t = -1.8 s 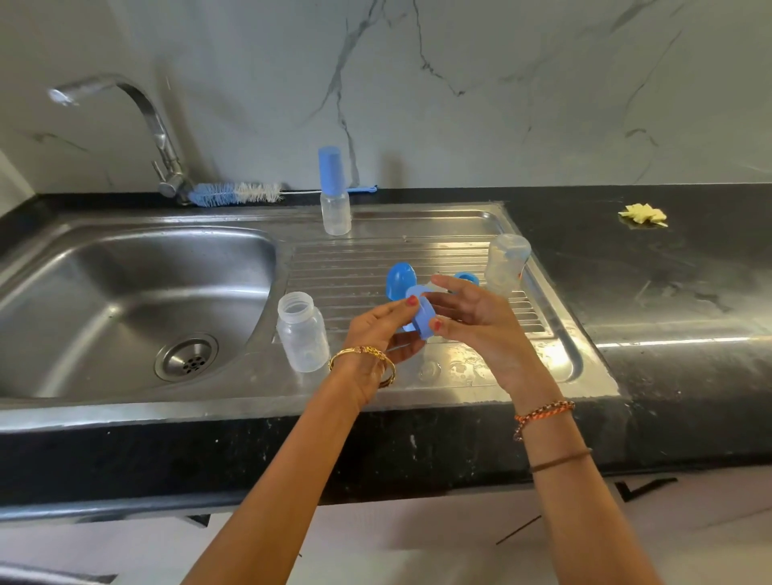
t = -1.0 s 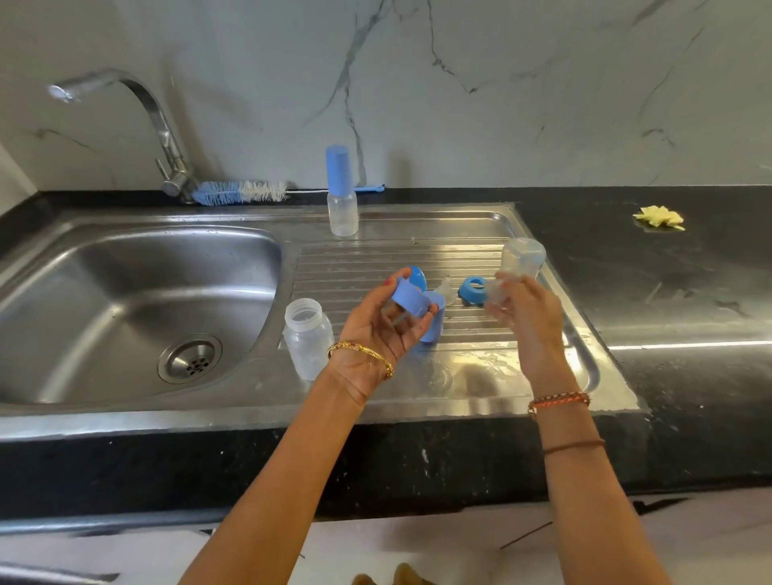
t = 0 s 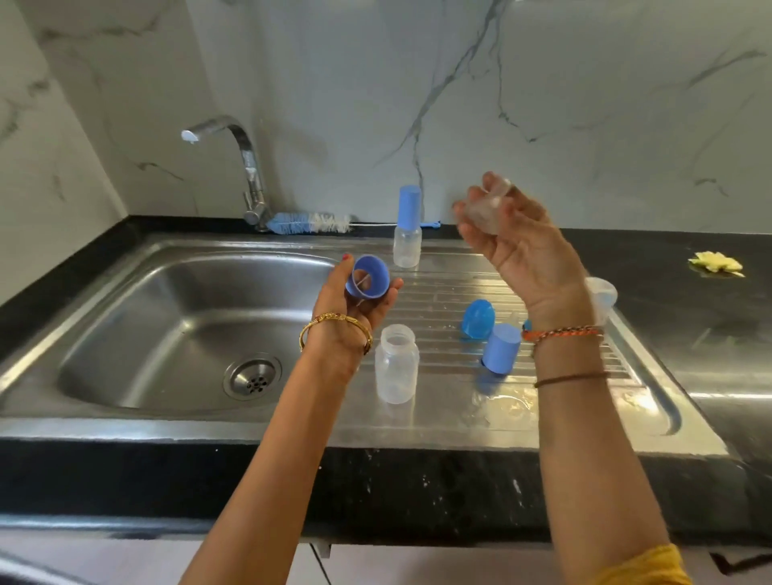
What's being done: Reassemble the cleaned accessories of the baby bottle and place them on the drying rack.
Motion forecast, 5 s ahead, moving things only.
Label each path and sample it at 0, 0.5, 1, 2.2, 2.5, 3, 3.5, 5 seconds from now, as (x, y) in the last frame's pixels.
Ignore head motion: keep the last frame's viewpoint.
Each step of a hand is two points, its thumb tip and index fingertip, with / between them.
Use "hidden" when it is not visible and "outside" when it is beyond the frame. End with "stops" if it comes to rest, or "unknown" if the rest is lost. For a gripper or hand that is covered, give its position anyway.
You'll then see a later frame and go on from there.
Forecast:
light blue screw ring: (368, 277) (347, 262) (373, 265) (454, 283) (463, 291) (464, 293) (474, 287) (425, 279)
clear silicone nipple: (486, 210) (407, 240) (388, 268) (454, 288) (463, 294) (464, 293) (474, 287) (423, 280)
left hand: (357, 253)/(375, 272) (330, 244)/(349, 257) (357, 237)/(375, 245) (455, 274)/(466, 261) (462, 288)/(465, 249) (461, 284)/(463, 253) (469, 274)/(474, 250) (417, 281)/(428, 281)
right hand: (456, 219)/(448, 199) (409, 216)/(395, 217) (385, 258)/(383, 243) (456, 269)/(459, 250) (470, 283)/(466, 265) (463, 286)/(465, 263) (468, 280)/(474, 270) (404, 302)/(418, 253)

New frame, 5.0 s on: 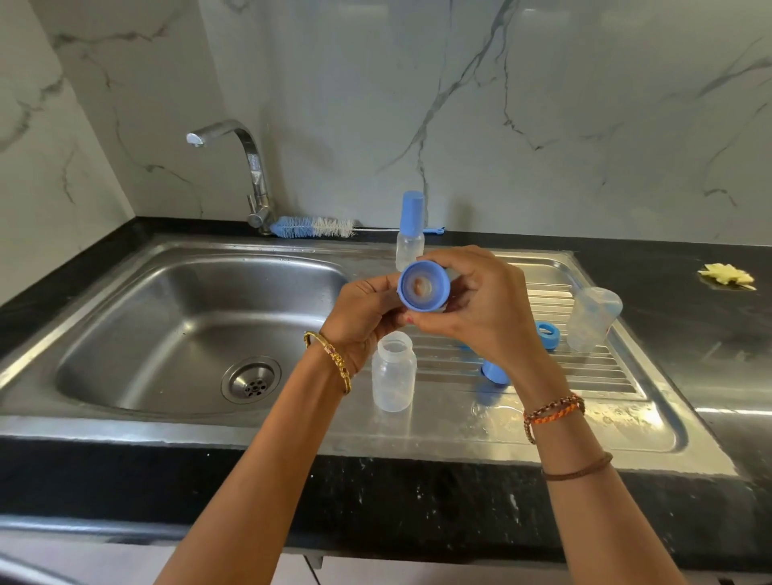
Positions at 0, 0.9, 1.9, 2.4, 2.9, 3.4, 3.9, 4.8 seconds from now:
light blue screw ring: (423, 286) (412, 266) (434, 275) (449, 275) (447, 277) (447, 271) (441, 272) (415, 271)
clear silicone nipple: (421, 287) (411, 269) (434, 276) (445, 277) (444, 278) (444, 272) (421, 270) (412, 274)
left hand: (416, 288)/(426, 287) (408, 273)/(418, 269) (425, 264)/(430, 253) (440, 259)/(447, 240) (433, 262)/(444, 252) (425, 256)/(437, 264) (417, 254)/(426, 262) (399, 256)/(399, 249)
right hand: (401, 309)/(416, 259) (383, 279)/(404, 244) (442, 259)/(435, 240) (451, 257)/(450, 235) (444, 256)/(442, 244) (447, 255)/(441, 229) (419, 278)/(434, 241) (411, 272)/(415, 237)

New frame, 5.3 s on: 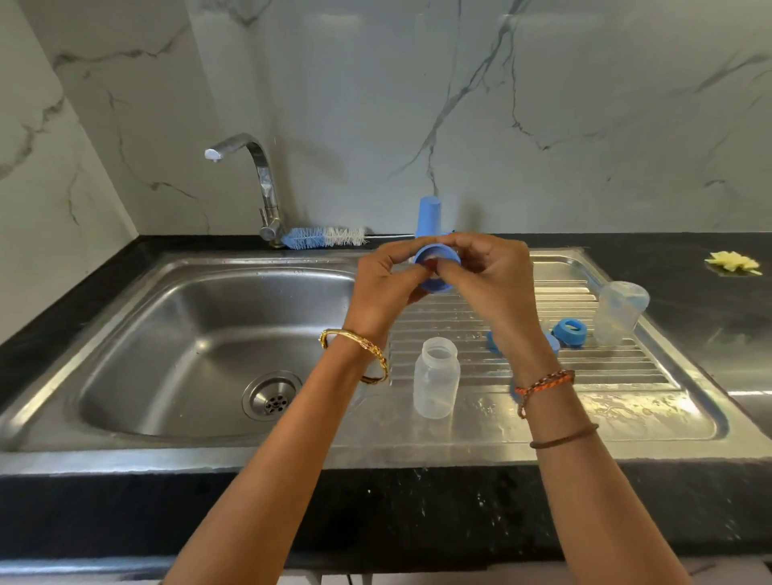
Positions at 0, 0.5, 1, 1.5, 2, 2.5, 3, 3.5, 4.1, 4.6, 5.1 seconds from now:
light blue screw ring: (437, 267) (436, 272) (440, 281) (458, 311) (442, 347) stops
clear silicone nipple: (448, 274) (434, 268) (443, 281) (468, 296) (449, 336) (441, 330) stops
left hand: (431, 264)/(439, 228) (432, 275)/(434, 247) (423, 280)/(426, 266) (450, 387)/(431, 329) (452, 396)/(433, 351) stops
right hand: (435, 259)/(435, 237) (430, 274)/(422, 250) (456, 269)/(444, 248) (451, 316)/(452, 275) (426, 360)/(431, 320) (414, 356)/(434, 333) (432, 357)/(451, 317) (437, 364)/(444, 307) (419, 364)/(428, 323) (419, 354)/(425, 316) (428, 362)/(418, 329)

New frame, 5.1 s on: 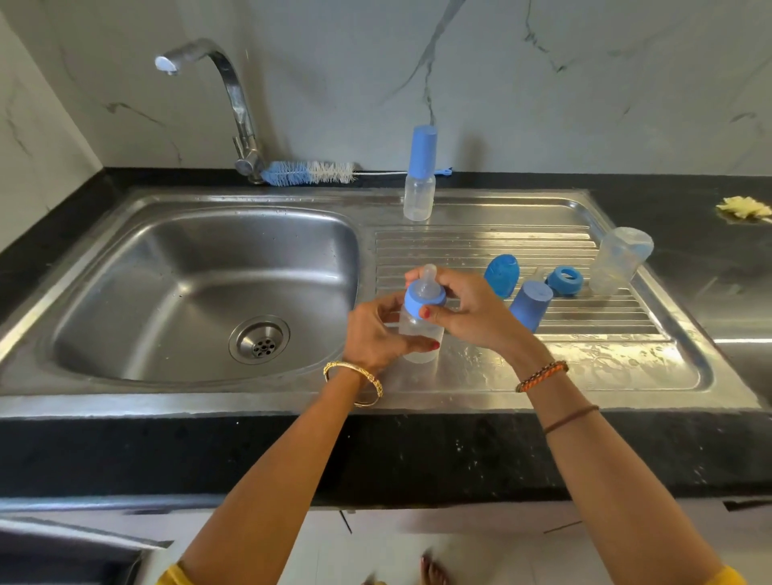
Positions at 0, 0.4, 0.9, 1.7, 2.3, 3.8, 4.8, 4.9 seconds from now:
light blue screw ring: (425, 300) (424, 297) (442, 302) (440, 304) hidden hidden hidden hidden
clear silicone nipple: (427, 282) (427, 281) (446, 282) (441, 287) hidden hidden hidden hidden
clear baby bottle: (420, 332) (416, 323) (436, 333) (436, 337) (437, 338) (434, 339) (438, 277) (449, 253)
light blue bottle cap: (530, 305) (530, 305) (533, 312) (522, 279) (472, 309) (454, 296) (465, 215) (474, 185)
left hand: (437, 341)/(421, 300) (430, 330)/(414, 295) (455, 348)/(436, 305) (455, 347)/(427, 315) (451, 347)/(425, 314) (455, 348)/(426, 314) (458, 285)/(443, 245) (466, 259)/(455, 221)
right hand: (413, 310)/(403, 276) (404, 297)/(426, 268) (514, 289)/(544, 265) (472, 245)/(480, 200) (439, 289)/(445, 240) (419, 292)/(452, 248) (450, 254)/(453, 228) (457, 226)/(462, 200)

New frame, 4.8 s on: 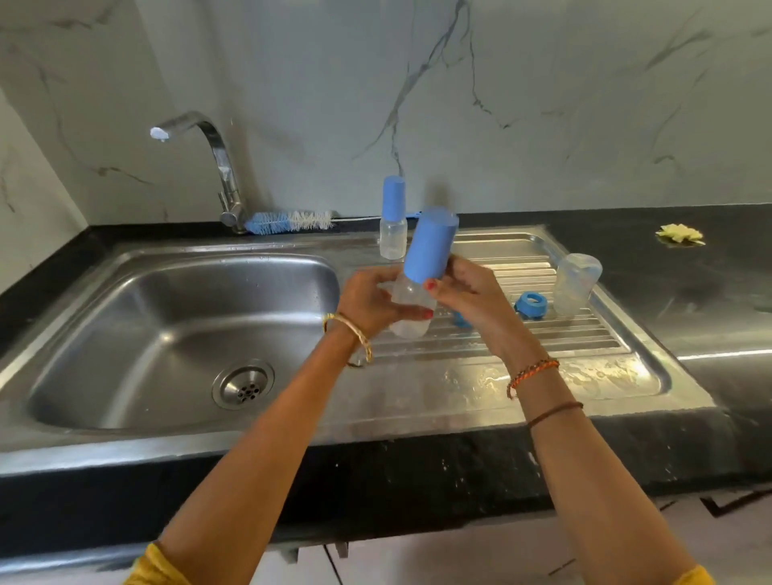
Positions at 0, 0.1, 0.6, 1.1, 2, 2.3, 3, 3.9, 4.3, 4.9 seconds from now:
clear baby bottle: (413, 304) (421, 282) (451, 217) (440, 238) stops
light blue bottle cap: (431, 246) (436, 220) (455, 173) (443, 202) stops
wide clear baby bottle: (574, 283) (574, 283) (574, 283) (574, 283) (574, 283) (574, 283) (573, 268) (430, 318) (414, 354) (414, 355)
left hand: (432, 310)/(416, 276) (437, 286)/(424, 254) (458, 218)/(445, 197) (445, 229)/(430, 217) (443, 228)/(434, 226) (479, 257)/(471, 250) (553, 305)/(543, 295) (421, 316)/(425, 327) (428, 356)/(401, 325) (436, 374)/(382, 327)
right hand: (422, 282)/(422, 260) (426, 257)/(429, 235) (450, 197)/(455, 184) (438, 220)/(444, 207) (452, 216)/(464, 202) (495, 234)/(502, 222) (551, 275)/(577, 239) (422, 302)/(439, 294) (437, 365)/(421, 346) (441, 364)/(426, 341)

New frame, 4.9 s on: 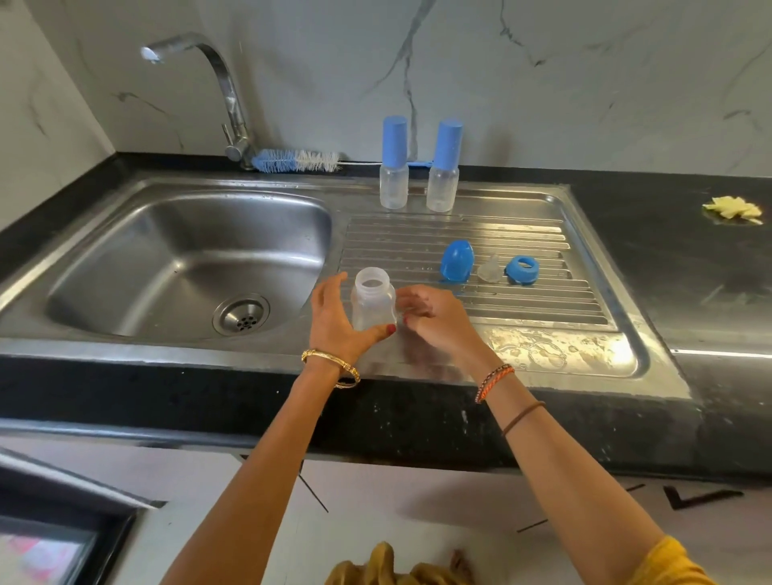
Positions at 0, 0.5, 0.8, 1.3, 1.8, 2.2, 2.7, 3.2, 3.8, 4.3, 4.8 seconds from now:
bright blue screw ring: (521, 270) (521, 270) (520, 267) (555, 255) (493, 269) (477, 279) (481, 285) (453, 277) (445, 287) (457, 289) (457, 294)
clear silicone nipple: (490, 269) (490, 269) (490, 269) (490, 269) (490, 269) (489, 271) (521, 283) (520, 262) (453, 289) stops
left hand: (393, 325)/(348, 273) (500, 291)/(481, 260) (500, 291)/(485, 272) (487, 269)/(483, 263) (482, 259)/(490, 259) (462, 268)/(476, 269) (466, 267)/(479, 273) (438, 247)/(445, 262) (430, 263)/(435, 270) (442, 267)/(452, 269) (452, 283)/(454, 270)
right hand: (403, 316)/(393, 293) (536, 251)/(532, 232) (512, 272)/(515, 255) (536, 259)/(545, 239) (496, 262)/(494, 242) (491, 257)/(494, 267) (532, 264)/(523, 269) (515, 254)/(506, 238) (461, 278)/(457, 261) (462, 274)/(467, 264) (461, 279)/(459, 258)

